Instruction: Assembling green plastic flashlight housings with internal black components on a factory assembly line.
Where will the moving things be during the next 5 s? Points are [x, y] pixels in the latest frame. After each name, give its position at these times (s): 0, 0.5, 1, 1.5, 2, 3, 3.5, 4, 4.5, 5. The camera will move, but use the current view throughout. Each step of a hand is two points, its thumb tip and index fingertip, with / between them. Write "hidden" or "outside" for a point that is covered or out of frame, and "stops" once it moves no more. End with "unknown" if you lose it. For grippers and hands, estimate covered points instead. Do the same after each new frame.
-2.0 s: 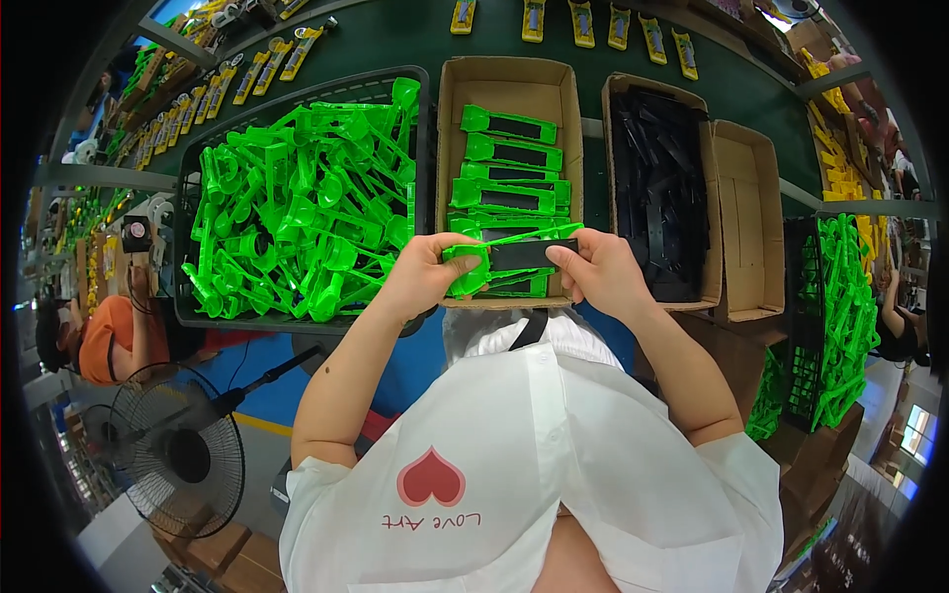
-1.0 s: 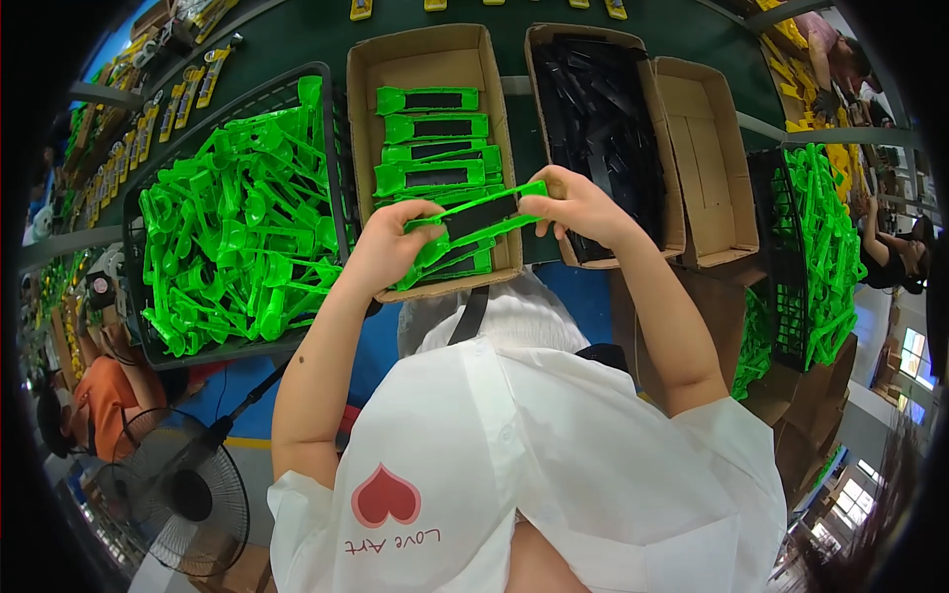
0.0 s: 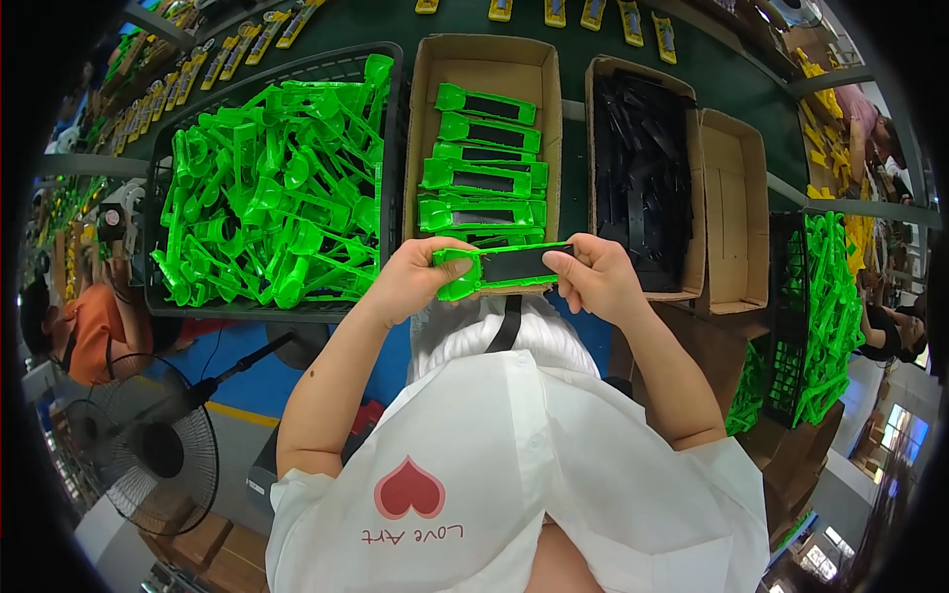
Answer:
green flashlight housing: [501, 267] [496, 252] [503, 258] [492, 228] [495, 219] stops
flat black strip: [522, 264] [508, 249] [500, 258] hidden hidden hidden hidden hidden hidden hidden
green flashlight housing: hidden hidden hidden hidden hidden [285, 196] [505, 250] [502, 255] [492, 252] [494, 249]
flat black strip: hidden hidden hidden hidden [649, 201] [559, 200] [526, 249] [526, 256] [513, 247] [505, 245]
left hand: [467, 261]/[478, 258] [466, 252]/[472, 247] [469, 266]/[461, 252] [485, 263]/[478, 225] [396, 166]/[393, 155] [249, 229]/[244, 217] [470, 246]/[473, 238] [467, 254]/[472, 250] [463, 250]/[466, 244] [462, 246]/[466, 238]
right hand: [548, 258]/[560, 275] [532, 240]/[557, 255] [525, 255]/[543, 250] [549, 237]/[565, 225] [649, 209]/[650, 212] [575, 222]/[583, 227] [558, 247]/[566, 256] [554, 256]/[561, 257] [538, 244]/[557, 252] [534, 241]/[566, 235]

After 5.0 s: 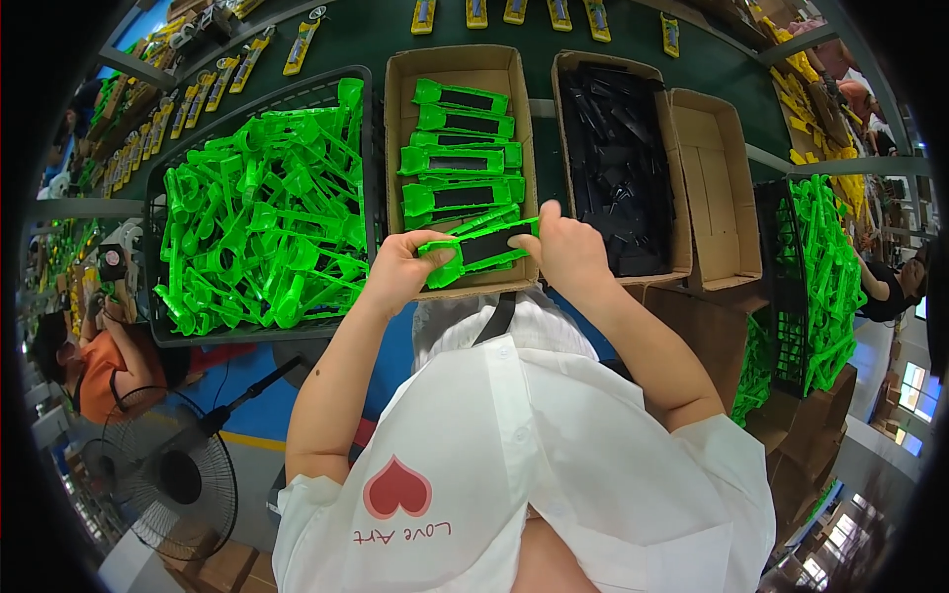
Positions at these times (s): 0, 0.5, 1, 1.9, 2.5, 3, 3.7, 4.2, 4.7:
green flashlight housing: [479, 251] [505, 243] [461, 222] [460, 218] [460, 218] hidden hidden hidden hidden
flat black strip: [491, 246] [512, 245] hidden hidden hidden hidden hidden hidden hidden
green flashlight housing: hidden hidden hidden [256, 184] [391, 185] [484, 254] [478, 253] [494, 252] [475, 210]
flat black strip: hidden hidden hidden [601, 180] [554, 194] [508, 256] [485, 250] [499, 253] hidden
left hand: [450, 251]/[453, 244] [496, 246]/[482, 243] [466, 256]/[440, 190] [268, 238]/[264, 221] [378, 231]/[403, 234] [456, 261]/[465, 254] [439, 258]/[448, 253] [484, 256]/[466, 255] [487, 248]/[466, 195]
right hand: [518, 239]/[549, 230] [505, 252]/[537, 234] [618, 162]/[623, 143] [609, 194]/[611, 205] [574, 205]/[577, 218] [533, 249]/[545, 255] [514, 244]/[538, 236] [493, 270]/[521, 237] [612, 235]/[621, 224]

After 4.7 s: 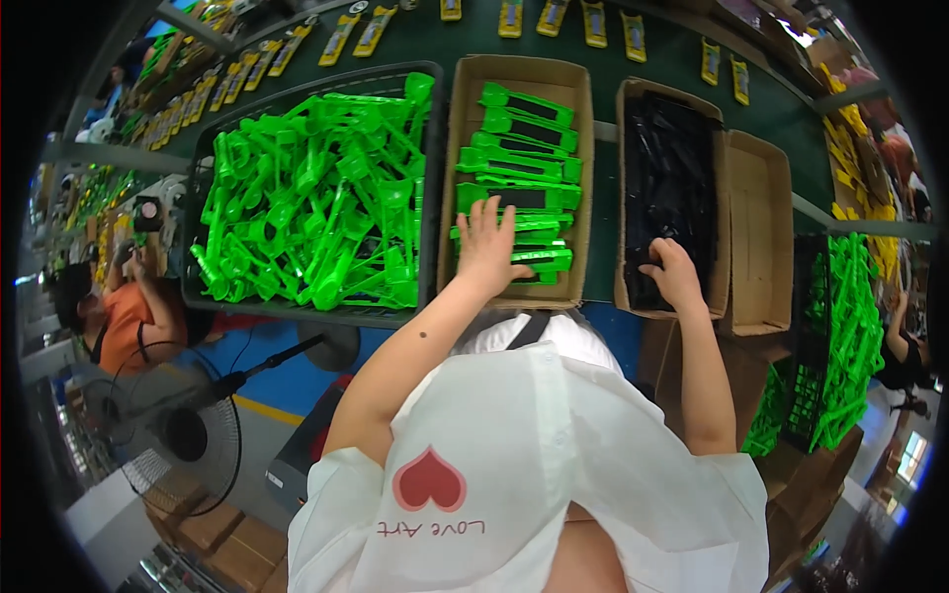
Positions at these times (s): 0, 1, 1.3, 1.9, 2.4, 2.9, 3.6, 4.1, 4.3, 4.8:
green flashlight housing: hidden hidden hidden [320, 163] [516, 265] [514, 268] [547, 266] [506, 120] [506, 121] [515, 121]
flat black strip: hidden [542, 241] [526, 244] [551, 247] [538, 270] [535, 265] [554, 267] [512, 118] [516, 122] [522, 121]
left hand: [525, 262]/[512, 208] [485, 201]/[519, 199] [482, 219]/[506, 216] [321, 187]/[311, 185] [482, 264]/[490, 253] [487, 265]/[495, 258] [532, 269]/[516, 268] [493, 145]/[488, 115] [508, 145]/[498, 118] [348, 175]/[341, 144]
right hand: [648, 264]/[657, 255] [572, 253]/[567, 261] [553, 257]/[552, 265] [575, 257]/[583, 271] [570, 270]/[575, 282] [561, 264]/[578, 279] [550, 275]/[586, 258] [649, 252]/[652, 249] [648, 244]/[662, 234] [652, 245]/[651, 243]

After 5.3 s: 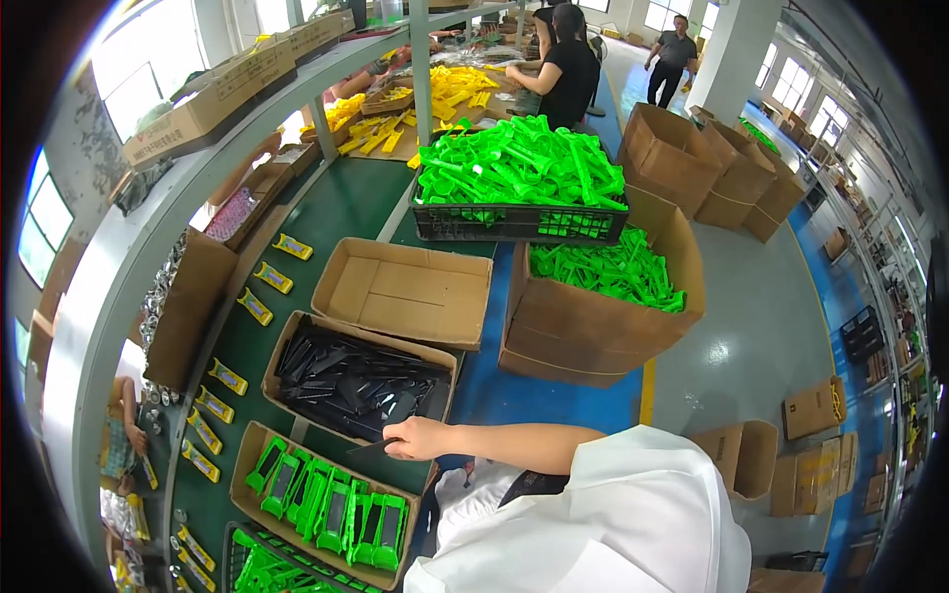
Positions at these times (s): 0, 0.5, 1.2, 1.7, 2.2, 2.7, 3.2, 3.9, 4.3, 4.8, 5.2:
green flashlight housing: hidden [346, 540] [372, 514] [370, 513] [372, 512] [380, 506] [376, 501] [283, 496] [288, 491] hidden hidden
flat black strip: [371, 448] [370, 467] [372, 499] [368, 501] [374, 498] [378, 500] [378, 497] [283, 489] [292, 488] hidden hidden
left hand: outside [338, 579]/[330, 571] [361, 530]/[361, 522] [360, 529]/[359, 521] [367, 528]/[367, 523] [369, 530]/[367, 521] [384, 505]/[377, 527] [301, 506]/[284, 491] outside outside/[331, 592] outside
right hand: [387, 451]/[390, 448] [378, 452]/[393, 454] [372, 484]/[387, 471] [370, 483]/[382, 469] [373, 484]/[385, 467] [376, 477]/[380, 451] [379, 486]/[387, 466] [411, 436]/[418, 429] [424, 401]/[410, 392] [391, 421]/[388, 411] [391, 404]/[394, 398]

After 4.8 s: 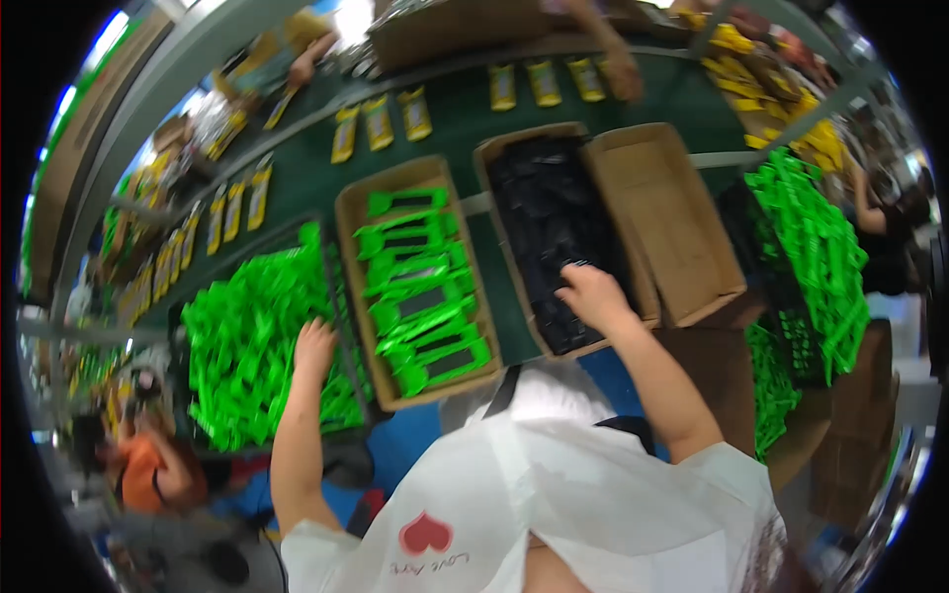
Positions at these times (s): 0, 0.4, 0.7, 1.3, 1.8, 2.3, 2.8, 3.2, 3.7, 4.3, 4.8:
green flashlight housing: hidden [274, 282] [301, 283] [455, 262] [435, 274] [464, 344] [470, 346] [482, 336] [408, 232] hidden hidden
flat black strip: hidden hidden [548, 280] [492, 301] [490, 307] [484, 339] [476, 342] [485, 337] [413, 229] hidden hidden
left hand: [329, 340]/[330, 335] [195, 341]/[188, 333] [283, 331]/[290, 318] [439, 311]/[462, 294] [420, 325]/[441, 305] [439, 351]/[442, 345] [440, 356]/[443, 346] [469, 349]/[446, 355] [433, 259]/[413, 255] [277, 254]/[257, 244] [298, 333]/[287, 316]
right hand: [561, 292]/[569, 283] [579, 283]/[584, 281] [553, 268]/[555, 264] [511, 309]/[505, 290] [510, 309]/[514, 316] [505, 332]/[514, 334] [504, 325]/[528, 307] [495, 334]/[521, 326] [489, 348]/[493, 336] [580, 314]/[595, 306] [566, 304]/[578, 299]

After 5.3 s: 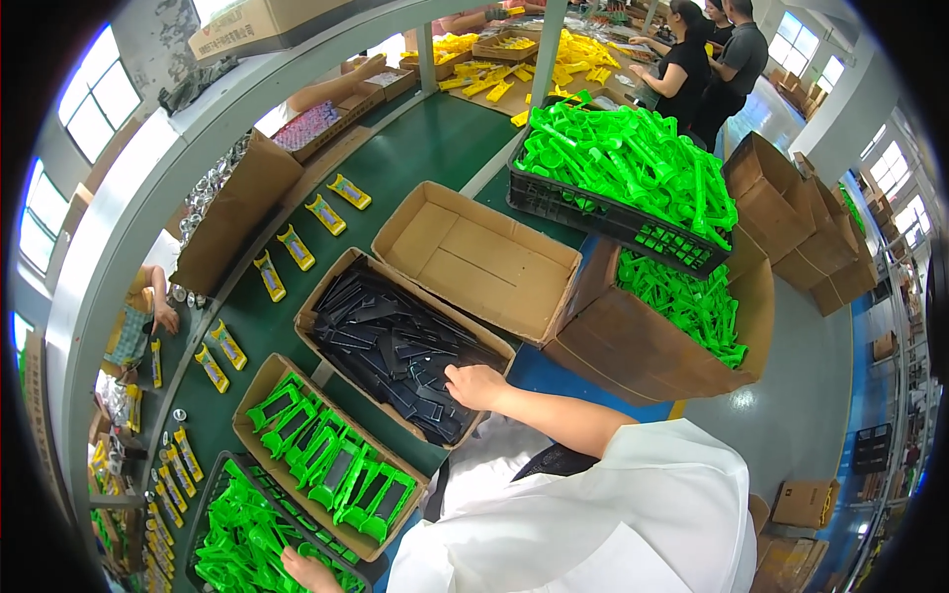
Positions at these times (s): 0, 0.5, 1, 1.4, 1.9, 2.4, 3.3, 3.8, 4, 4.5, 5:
green flashlight housing: hidden [260, 539] [275, 491] [293, 468] [327, 450] [314, 460] [375, 474] [382, 464] [331, 442] [286, 432] [288, 428]
flat black strip: hidden hidden [371, 441] [383, 414] [363, 449] [372, 463] [377, 469] [387, 463] [335, 436] [291, 429] [292, 427]
left hand: [300, 560]/[289, 549] [259, 561]/[252, 558] [303, 531]/[306, 521] [321, 500]/[332, 484] [339, 484]/[346, 458] [327, 497]/[329, 479] [364, 490]/[363, 483] [390, 466]/[384, 474] [340, 439]/[330, 436] [322, 442]/[305, 424] [264, 553]/[250, 545]
right hand: [448, 384]/[455, 377] [459, 369]/[467, 365] [395, 440]/[404, 440] [380, 424]/[379, 427] [368, 424]/[360, 434] [387, 442]/[403, 443] [387, 441]/[401, 418] [396, 471]/[396, 433] [400, 451]/[400, 429] [434, 356]/[431, 345] [408, 348]/[412, 346]

